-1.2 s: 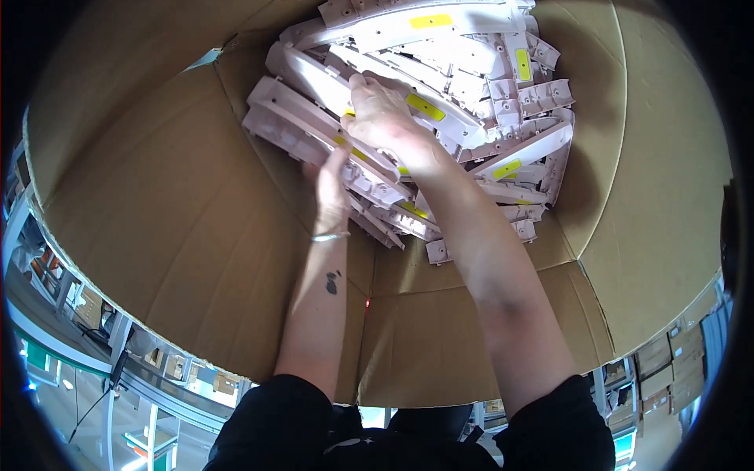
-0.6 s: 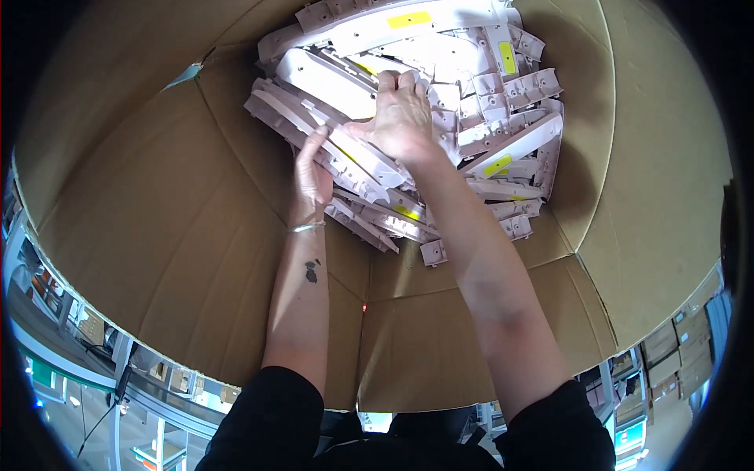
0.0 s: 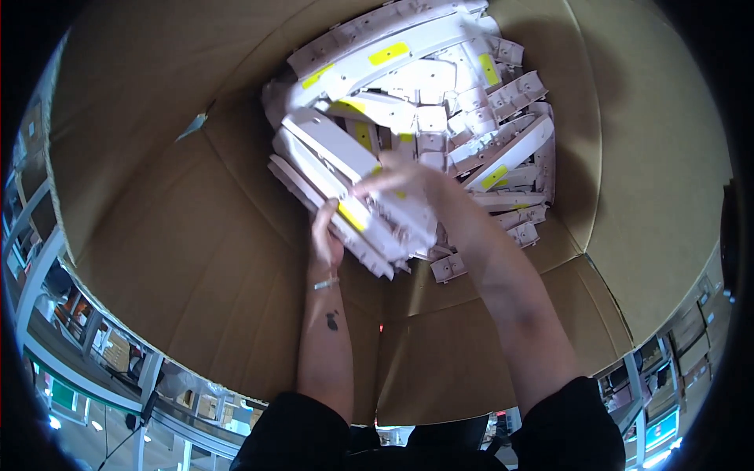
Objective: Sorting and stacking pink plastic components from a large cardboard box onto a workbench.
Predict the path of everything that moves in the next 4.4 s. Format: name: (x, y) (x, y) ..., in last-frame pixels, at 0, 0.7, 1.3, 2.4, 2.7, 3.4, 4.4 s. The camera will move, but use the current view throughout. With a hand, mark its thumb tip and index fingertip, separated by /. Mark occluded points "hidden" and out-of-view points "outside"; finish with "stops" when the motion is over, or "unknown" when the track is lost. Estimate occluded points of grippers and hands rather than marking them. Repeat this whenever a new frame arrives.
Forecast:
bunch of pink plastic components: (351, 194) (400, 232) (454, 68) (496, 449) outside outside (566, 460)
left hand: (327, 200)/(335, 187) (400, 238)/(381, 189) (480, 33)/(461, 31) outside/(425, 386) outside outside (571, 466)/(587, 459)
right hand: (355, 195)/(358, 178) (415, 250)/(404, 224) (489, 52)/(466, 49) outside/(569, 382) outside outside (561, 463)/(556, 465)

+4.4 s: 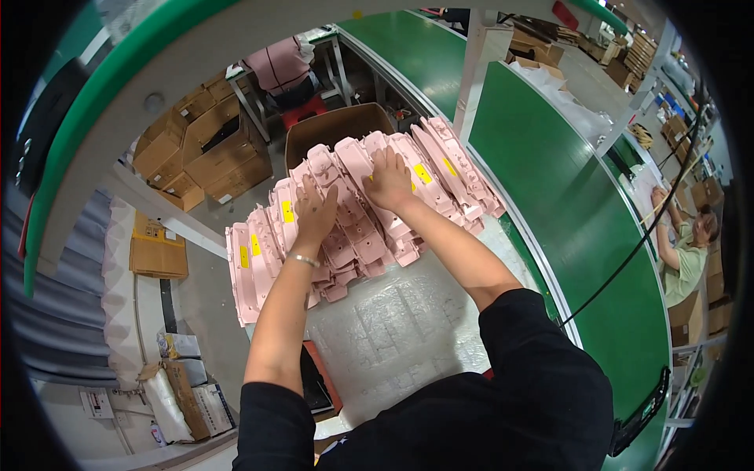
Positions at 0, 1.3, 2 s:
left hand: (335, 190)/(305, 176) (358, 456)/(369, 459) outside
right hand: (365, 181)/(381, 151) (339, 428)/(335, 430) (329, 448)/(320, 436)

